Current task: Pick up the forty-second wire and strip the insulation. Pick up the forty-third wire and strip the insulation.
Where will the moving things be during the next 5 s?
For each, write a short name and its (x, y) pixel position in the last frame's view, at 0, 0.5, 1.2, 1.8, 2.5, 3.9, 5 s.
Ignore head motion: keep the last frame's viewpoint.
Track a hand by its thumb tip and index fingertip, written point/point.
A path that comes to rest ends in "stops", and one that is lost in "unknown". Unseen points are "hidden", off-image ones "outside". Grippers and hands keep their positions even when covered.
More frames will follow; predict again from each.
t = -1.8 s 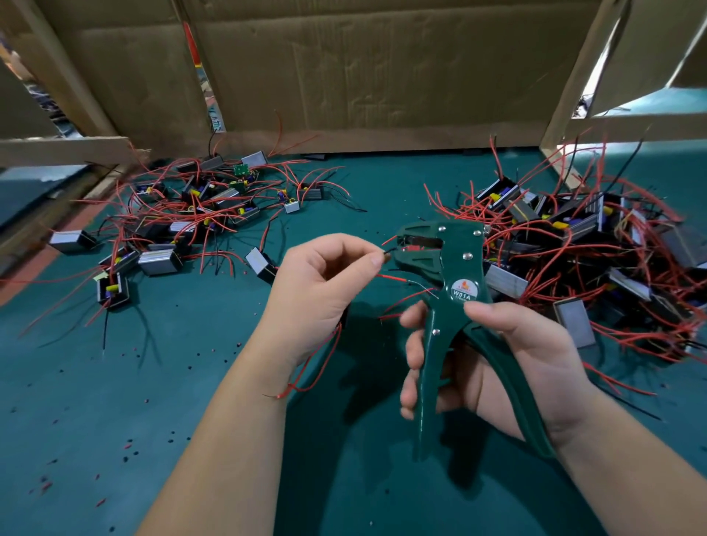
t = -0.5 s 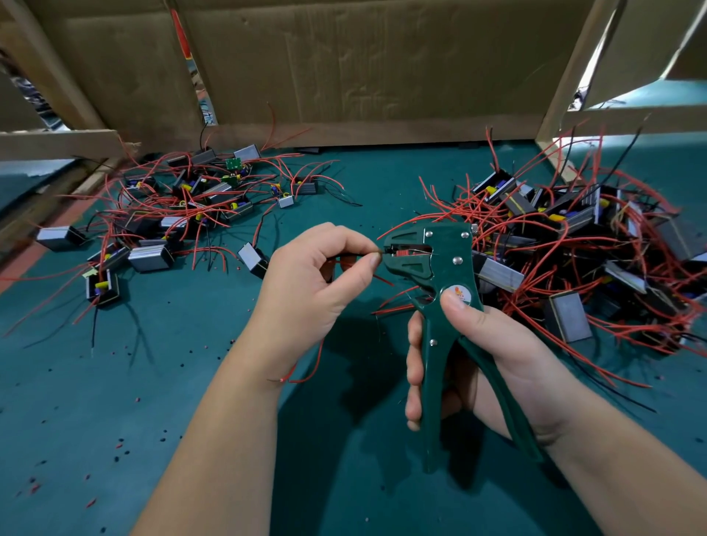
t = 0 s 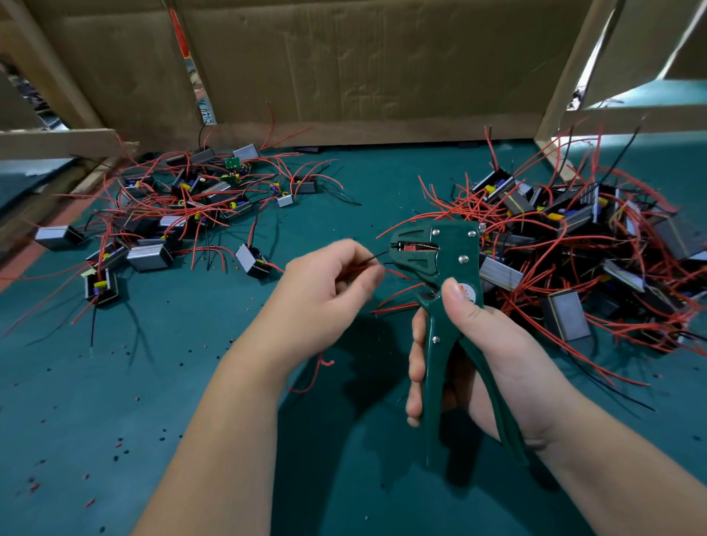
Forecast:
green wire stripper: (454, 301) (473, 283) (451, 304) (453, 306) (438, 305) (451, 269) (498, 255)
small black module with red and black wires: (342, 282) (320, 262) (320, 264) (322, 266) (361, 288) hidden hidden
small silver and black wired module: (252, 261) (252, 261) (252, 261) (252, 261) (252, 261) (298, 239) (341, 291)
left hand: (385, 270)/(380, 277) (364, 246)/(374, 248) (371, 248)/(377, 250) (374, 252)/(380, 255) (358, 245)/(361, 216) (296, 210)/(275, 205) (372, 233)/(376, 259)
right hand: (442, 287)/(410, 342) (467, 284)/(417, 304) (437, 330)/(395, 337) (431, 307)/(402, 343) (428, 297)/(365, 315) (438, 304)/(399, 278) (483, 282)/(422, 250)

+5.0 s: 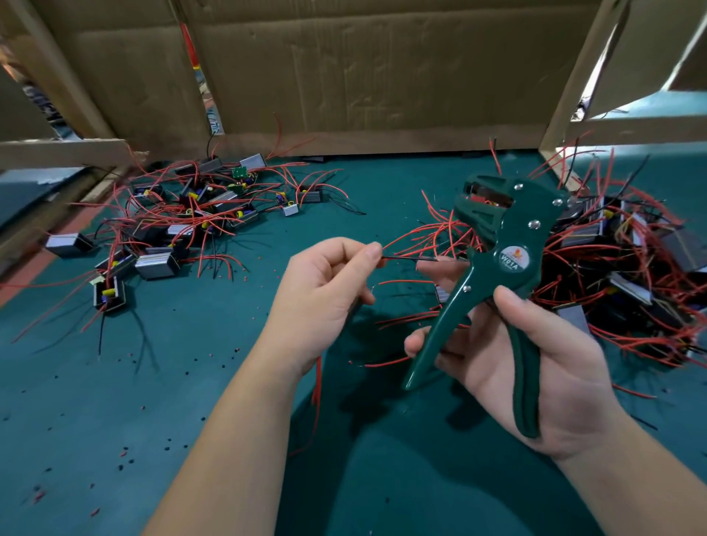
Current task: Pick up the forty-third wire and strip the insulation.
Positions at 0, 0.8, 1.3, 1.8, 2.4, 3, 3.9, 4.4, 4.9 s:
green wire stripper: (505, 269) (500, 269) (449, 299) (455, 303) (453, 303) (456, 305) (475, 286) (443, 309) (444, 311)
small silver and black wired module: (348, 304) (338, 317) (321, 268) (322, 271) (317, 268) (319, 268) (320, 266) (315, 263) (314, 261)
left hand: (377, 244)/(382, 270) (364, 236)/(376, 257) (364, 229)/(366, 252) (367, 234)/(366, 255) (361, 232)/(360, 254) (364, 234)/(364, 254) (354, 233)/(353, 259) (346, 224)/(346, 253) (345, 226)/(345, 255)
right hand: (490, 297)/(428, 262) (510, 294)/(418, 267) (447, 346)/(383, 332) (454, 318)/(403, 345) (457, 331)/(394, 343) (456, 322)/(400, 345) (476, 287)/(417, 316) (452, 330)/(384, 350) (450, 340)/(392, 354)

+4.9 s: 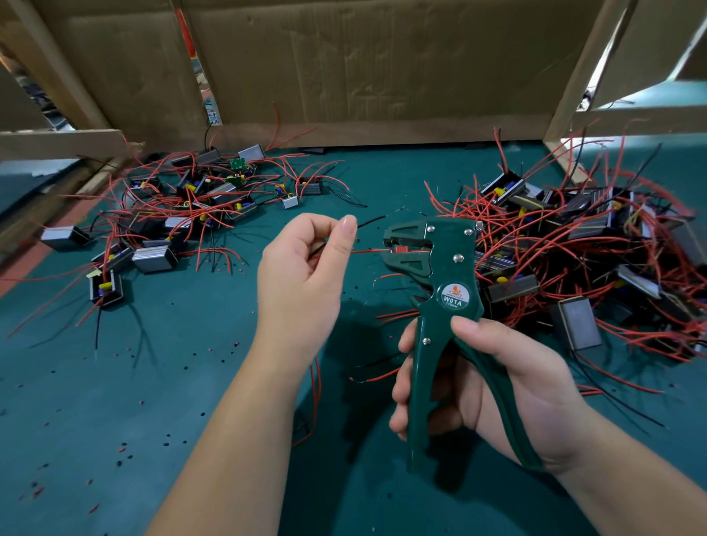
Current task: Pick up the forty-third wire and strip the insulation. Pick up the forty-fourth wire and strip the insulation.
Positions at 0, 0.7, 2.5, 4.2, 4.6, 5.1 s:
green wire stripper: (450, 304) (464, 291) hidden hidden (417, 314) (425, 311)
small silver and black wired module: (315, 254) (345, 288) (481, 190) stops
small wired module with yellow part: (105, 287) (105, 287) (105, 287) (105, 287) (118, 252) (143, 181)
left hand: (347, 217)/(347, 247) (335, 210)/(358, 244) unknown
right hand: (458, 334)/(395, 348) (457, 283)/(422, 346) unknown

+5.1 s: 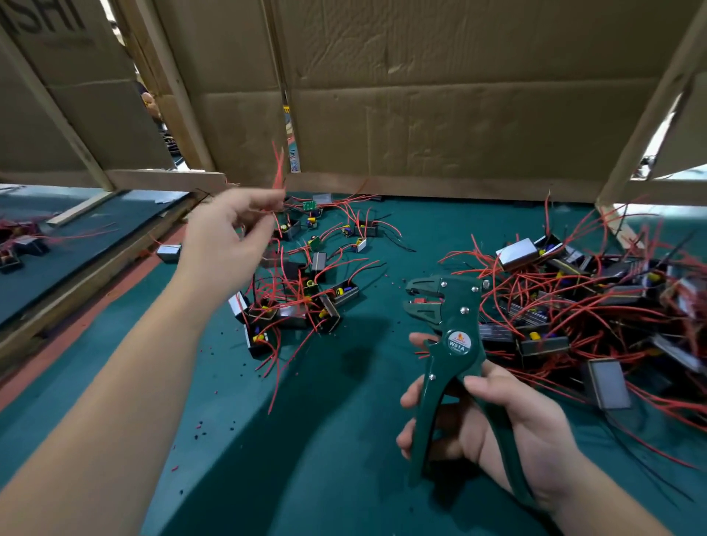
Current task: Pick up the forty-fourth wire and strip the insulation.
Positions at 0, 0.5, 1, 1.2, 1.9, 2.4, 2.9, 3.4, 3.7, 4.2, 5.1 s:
green wire stripper: (455, 350) (517, 323) (504, 324) (493, 325) (506, 321) (525, 315) (529, 313) (530, 316) (524, 317) (522, 319) (485, 333)
small wired module with yellow part: (254, 227) (398, 210) (395, 304) (406, 321) (410, 331) (408, 335) (396, 334) (407, 346) (403, 333) (408, 334) (386, 304)
left hand: (272, 220)/(283, 188) (341, 199)/(352, 145) (382, 295)/(405, 245) (391, 327)/(400, 268) (442, 304)/(443, 321) (452, 340)/(451, 335) (437, 353)/(430, 337) (436, 310)/(446, 270) (434, 315)/(456, 291) (453, 333)/(444, 314) (425, 285)/(426, 295)
right hand: (454, 396)/(402, 340) (535, 359)/(449, 324) (527, 359)/(427, 324) (515, 367)/(425, 331) (531, 356)/(437, 322) (552, 334)/(463, 308) (567, 335)/(473, 307) (562, 333)/(476, 310) (556, 335)/(467, 311) (554, 340)/(465, 313) (496, 363)/(425, 346)

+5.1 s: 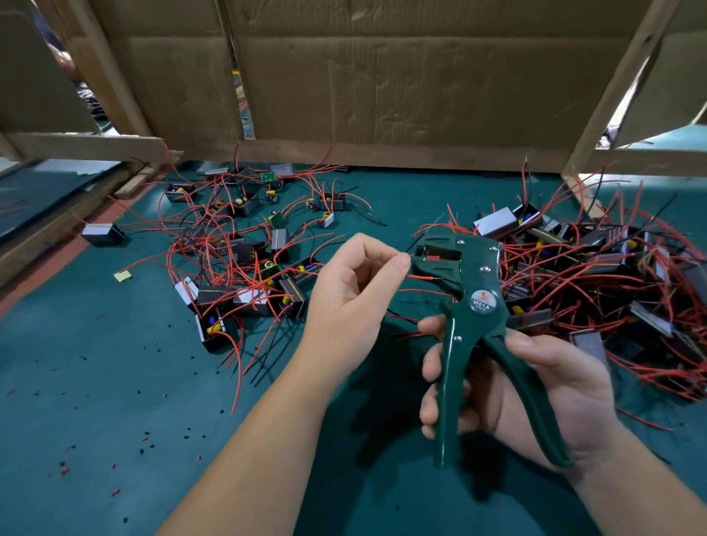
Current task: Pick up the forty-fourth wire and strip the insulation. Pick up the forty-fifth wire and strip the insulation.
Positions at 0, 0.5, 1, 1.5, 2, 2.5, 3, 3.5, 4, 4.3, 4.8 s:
green wire stripper: (477, 309) (481, 322) (482, 324) (494, 309) (469, 324) (468, 329) (474, 317) (486, 333) (477, 338) (480, 331) (474, 330)
small wired module with yellow part: (362, 282) (356, 283) (361, 287) (360, 286) (355, 282) (359, 288) (381, 288) (448, 183) (617, 338) stops
small grey and black wired module: (244, 252) (244, 252) (244, 252) (244, 252) (244, 252) (244, 252) (244, 252) (244, 252) (258, 256) (266, 258) (279, 262)
left hand: (406, 259)/(407, 269) (399, 261)/(412, 255) (404, 265)/(415, 260) (388, 267)/(391, 278) (391, 260)/(393, 271) (397, 267)/(395, 281) (374, 270)/(397, 271) (393, 197)/(417, 185) (317, 271)/(303, 237) (288, 276)/(284, 244) (288, 261)/(274, 238)
right hand: (493, 343)/(408, 327) (460, 354)/(414, 336) (470, 367)/(433, 356) (495, 336)/(436, 329) (467, 374)/(412, 351) (449, 349)/(418, 364) (462, 321)/(425, 346) (499, 362)/(419, 372) (491, 370)/(413, 378) (497, 364)/(415, 369) (491, 363)/(409, 364)

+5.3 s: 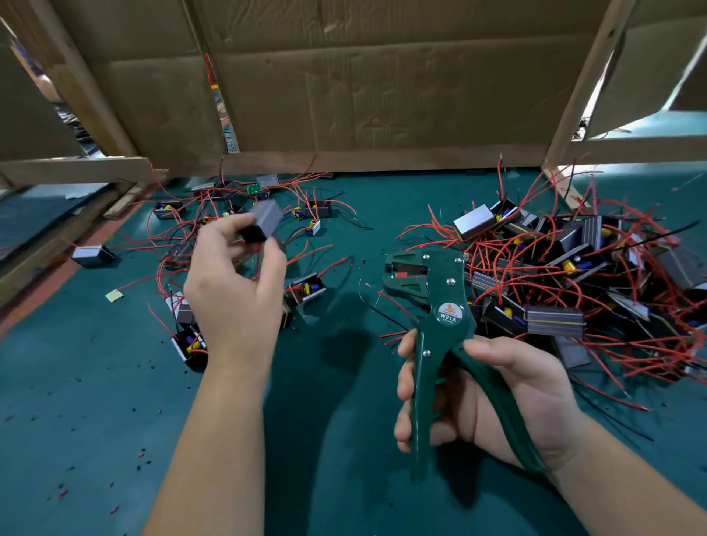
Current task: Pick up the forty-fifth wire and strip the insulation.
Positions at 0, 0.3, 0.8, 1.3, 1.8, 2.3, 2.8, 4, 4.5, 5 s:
green wire stripper: (444, 322) (459, 310) (494, 292) (486, 295) (480, 299) (508, 285) (495, 293) (449, 327) (458, 328) (457, 329)
small grey and black wired module: (262, 221) (283, 223) (351, 286) (376, 340) (354, 312) (347, 341) (368, 318) (334, 287) stops
left hand: (266, 237)/(255, 217) (294, 252)/(281, 217) (400, 281)/(384, 299) (397, 296)/(364, 339) (344, 255)/(346, 300) (356, 273)/(356, 308) (400, 288)/(403, 301) (378, 265)/(384, 264) (382, 269)/(388, 269) (379, 267)/(388, 269)
right hand: (461, 354)/(388, 353) (480, 343)/(405, 336) (516, 325)/(424, 299) (507, 328)/(426, 307) (464, 329)/(429, 313) (482, 311)/(459, 294) (510, 331)/(414, 291) (456, 362)/(392, 356) (446, 353)/(408, 364) (446, 352)/(407, 365)

